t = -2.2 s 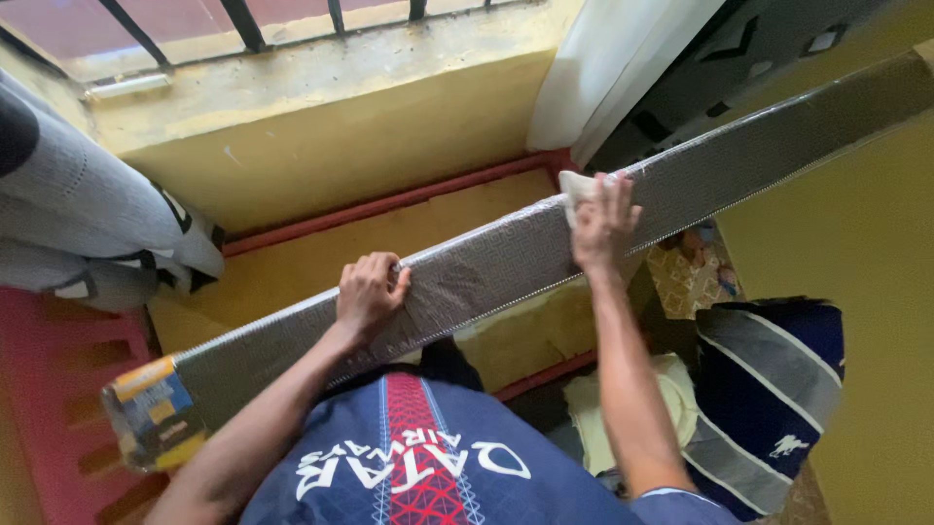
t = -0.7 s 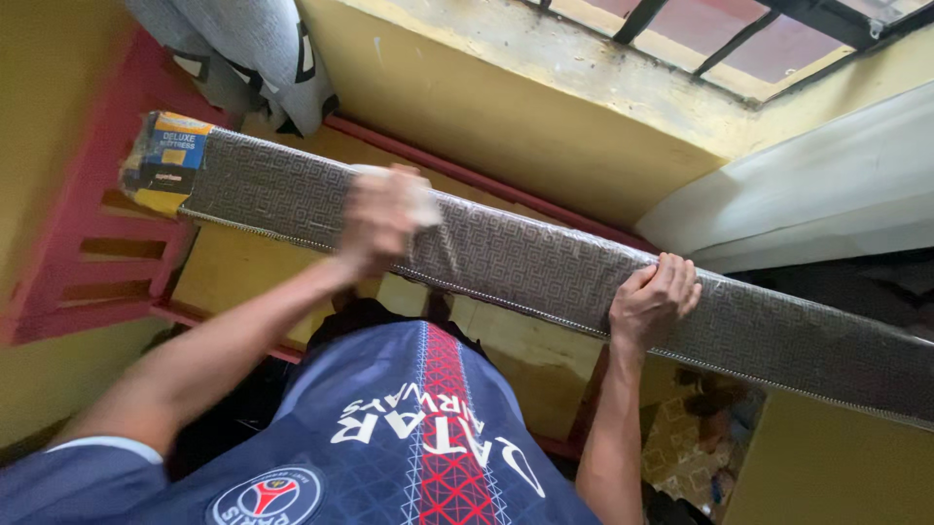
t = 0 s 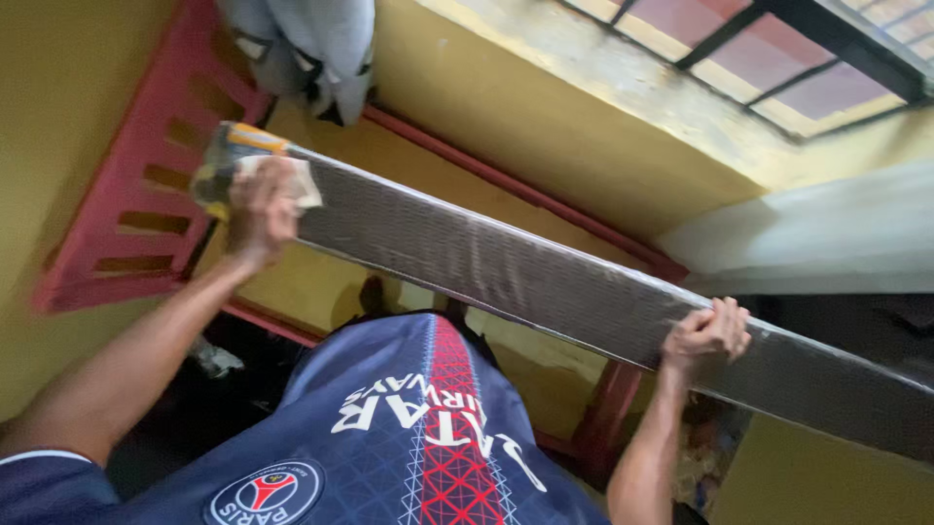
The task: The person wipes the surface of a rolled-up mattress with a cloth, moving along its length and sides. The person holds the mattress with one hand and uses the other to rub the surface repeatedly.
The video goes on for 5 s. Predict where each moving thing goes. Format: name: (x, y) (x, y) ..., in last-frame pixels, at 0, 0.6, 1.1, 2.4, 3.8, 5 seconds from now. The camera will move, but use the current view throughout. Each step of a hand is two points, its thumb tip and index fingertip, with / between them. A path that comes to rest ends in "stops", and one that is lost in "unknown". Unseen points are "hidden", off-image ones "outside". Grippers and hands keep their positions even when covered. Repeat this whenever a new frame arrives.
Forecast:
small white cloth: (286, 182) (522, 273) (262, 189) (282, 178) (387, 188) (268, 194)
plastic-wrapped gray mattress: (562, 295) (560, 296) (557, 292) (552, 276) (560, 275) (576, 273)
left hand: (280, 192)/(277, 157) (510, 295)/(530, 258) (260, 206)/(255, 169) (291, 196)/(284, 163) (410, 220)/(413, 190) (275, 204)/(257, 176)
right hand: (711, 310)/(715, 298) (632, 287)/(655, 274) (638, 289)/(656, 272) (647, 283)/(669, 268) (645, 281)/(667, 267) (650, 274)/(671, 259)

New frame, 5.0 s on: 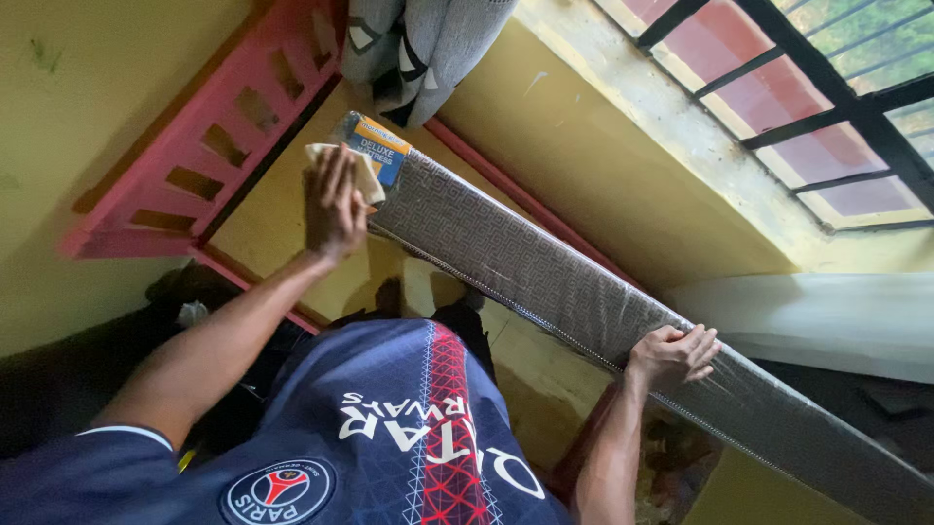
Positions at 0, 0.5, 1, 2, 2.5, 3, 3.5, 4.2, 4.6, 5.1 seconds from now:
small white cloth: (350, 172) (540, 258) (346, 168) (379, 155) (441, 189) (436, 178) (416, 178) (557, 265) (344, 153) (527, 261)
plastic-wrapped gray mattress: (606, 315) (600, 310) (572, 321) (578, 310) (587, 314) (586, 317) (589, 320) (601, 319) (599, 327) (595, 327)
left hand: (353, 184)/(346, 152) (534, 278)/(550, 250) (355, 189)/(355, 159) (387, 169)/(398, 144) (422, 198)/(428, 169) (442, 188)/(449, 181) (412, 197)/(421, 170) (542, 296)/(570, 268) (360, 181)/(359, 143) (518, 287)/(541, 257)
right hand: (678, 333)/(700, 323) (590, 272)/(612, 260) (486, 235)/(501, 214) (569, 275)/(588, 261) (569, 276)/(589, 261) (569, 279)/(588, 263) (565, 281)/(587, 265) (572, 282)/(610, 269) (575, 292)/(596, 272) (577, 294)/(596, 275)

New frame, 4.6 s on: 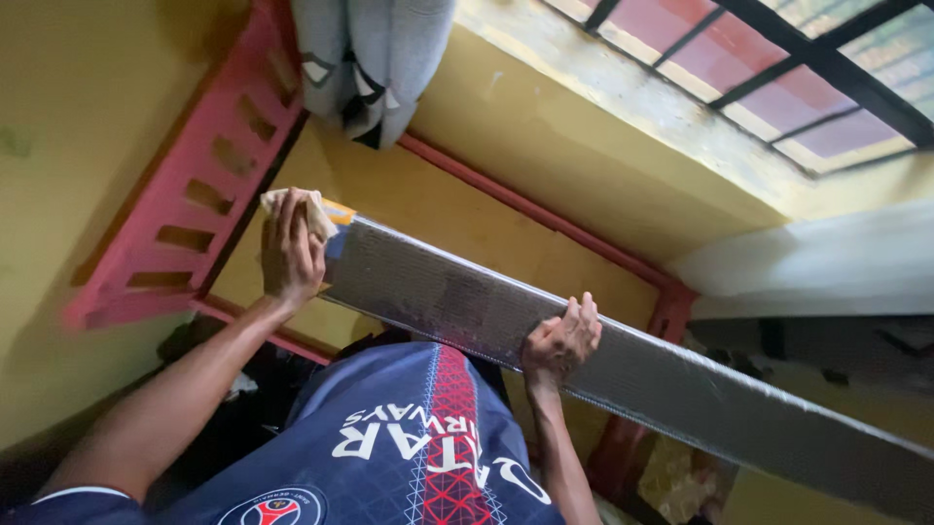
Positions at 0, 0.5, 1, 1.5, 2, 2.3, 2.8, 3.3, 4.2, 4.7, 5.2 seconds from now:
small white cloth: (304, 213) (503, 295) (348, 229) (460, 263) (332, 212) (372, 233) (493, 295) (470, 258) (469, 246) (348, 215) (446, 267)
plastic-wrapped gray mattress: (584, 354) (581, 353) (582, 357) (584, 356) (584, 361) (586, 358) (586, 364) (493, 294) (483, 275) (476, 283) (466, 280)
left hand: (325, 237)/(317, 202) (498, 321)/(517, 289) (351, 252)/(350, 220) (458, 293)/(472, 263) (340, 231)/(338, 197) (380, 262)/(375, 223) (484, 310)/(495, 267) (393, 216)/(352, 173) (352, 206)/(333, 187) (343, 219)/(324, 197) (350, 224)/(338, 203)
right hand: (556, 320)/(575, 297) (558, 321)/(576, 300) (561, 322)/(576, 301) (561, 320)/(578, 299) (563, 324)/(579, 302) (563, 319)/(579, 298) (553, 298)/(560, 292) (484, 264)/(472, 252) (474, 248)/(456, 238) (358, 218)/(341, 212) (467, 277)/(444, 255)

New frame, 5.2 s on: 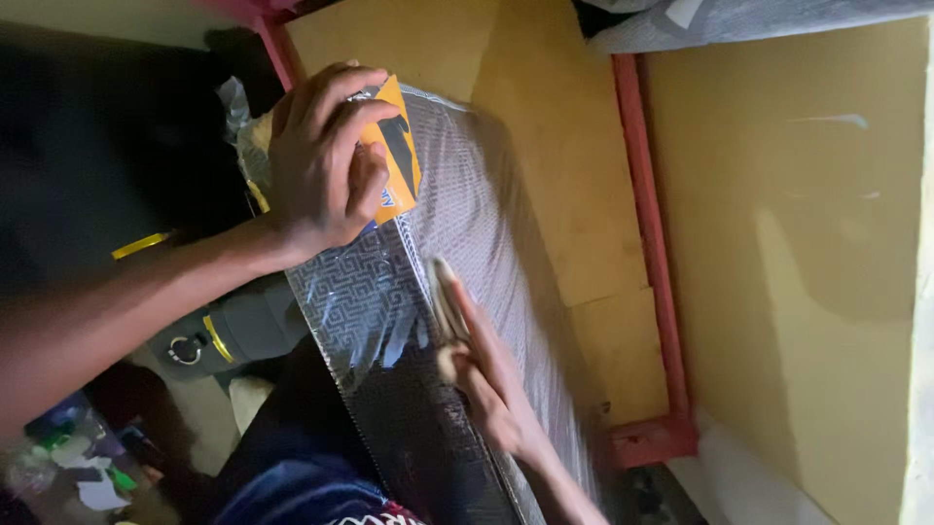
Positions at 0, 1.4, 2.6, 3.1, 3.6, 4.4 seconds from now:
small white cloth: (447, 314) (444, 218) (505, 319) (379, 131) (515, 342) (491, 228)
plastic-wrapped gray mattress: (445, 372) (431, 419) (427, 420) (433, 421) (431, 435) (432, 431)
left hand: (375, 158)/(385, 115) (371, 159)/(382, 139) (349, 168)/(354, 128) (341, 175)/(324, 101) (362, 190)/(362, 138) (359, 192)/(364, 143)
right hand: (454, 358)/(462, 291) (454, 223)/(443, 204) (514, 340)/(513, 329) (393, 158)/(387, 131) (517, 360)/(518, 339) (494, 244)/(492, 231)

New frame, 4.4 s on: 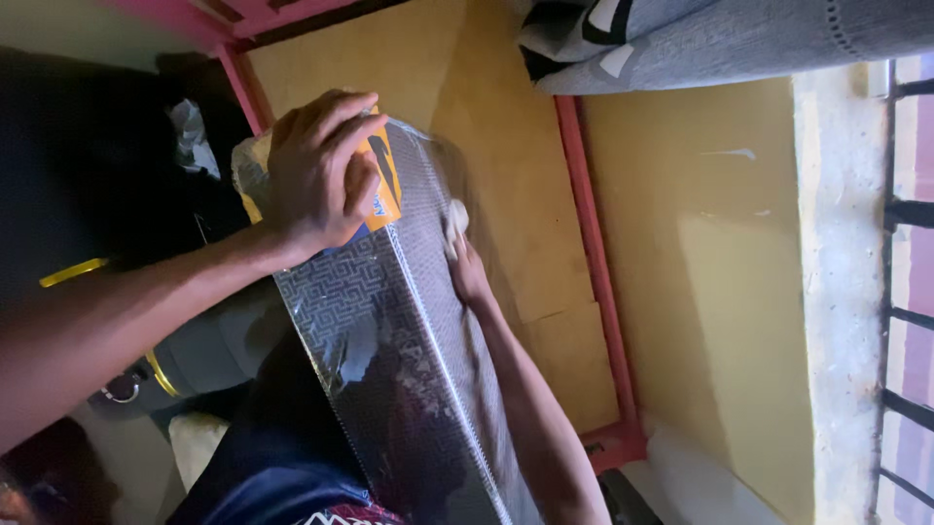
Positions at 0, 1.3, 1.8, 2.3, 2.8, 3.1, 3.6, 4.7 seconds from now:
small white cloth: (455, 226) (454, 287) (442, 155) (422, 215) (475, 263) (429, 263) (460, 333) (532, 502)
plastic-wrapped gray mattress: (416, 379) (414, 392) (414, 376) (414, 385) (431, 381) (453, 385) (454, 388) (501, 502)
left hand: (369, 158)/(379, 116) (381, 144)/(394, 102) (383, 143)/(391, 99) (388, 161)/(398, 118) (389, 157)/(395, 105) (389, 154)/(394, 102) (385, 152)/(395, 104) (471, 133)/(474, 113)
right hand: (458, 241)/(455, 229) (462, 315)/(468, 291) (442, 176)/(432, 189) (438, 230)/(436, 212) (474, 276)/(474, 264) (441, 283)/(440, 230) (464, 342)/(460, 288) (492, 495)/(533, 479)

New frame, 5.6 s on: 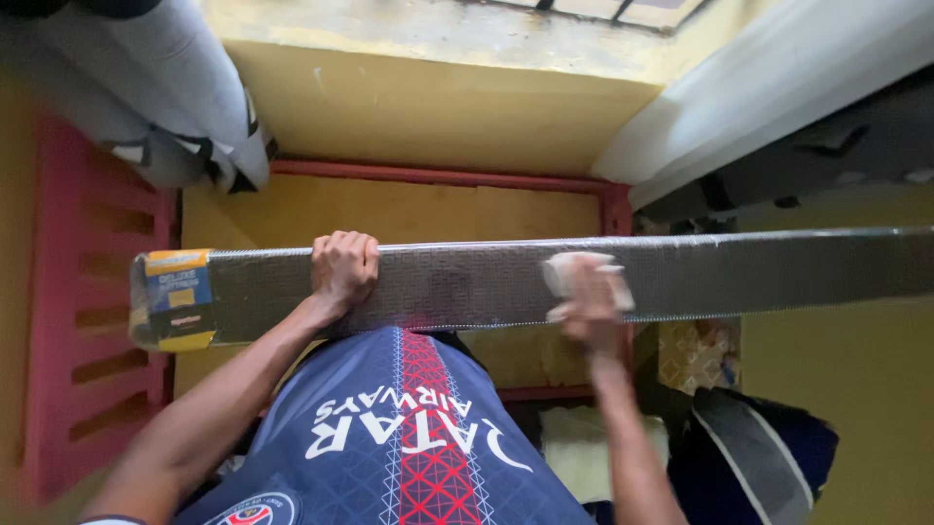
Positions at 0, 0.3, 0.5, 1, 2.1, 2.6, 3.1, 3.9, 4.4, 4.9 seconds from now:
small white cloth: (587, 283) (713, 243) (634, 238) (537, 250) (438, 251) (456, 240) (170, 273) (371, 245) (184, 256) (398, 259)
plastic-wrapped gray mattress: (518, 283) (534, 271) (530, 250) (526, 252) (499, 244) (492, 253) (476, 251) (479, 255) stops
left hand: (374, 244)/(370, 250) (412, 259)/(413, 234) (407, 229)/(407, 210) (406, 216)/(414, 214) (422, 240)/(424, 208) (468, 257)/(452, 202) (200, 273)/(179, 259) (373, 255)/(373, 212) (186, 258)/(159, 234) (402, 277)/(408, 244)
right hand: (560, 290)/(577, 261) (714, 253)/(728, 235) (629, 245)/(647, 211) (534, 265)/(537, 232) (509, 245)/(497, 205) (548, 222)/(553, 201) (537, 222)/(550, 201) stops

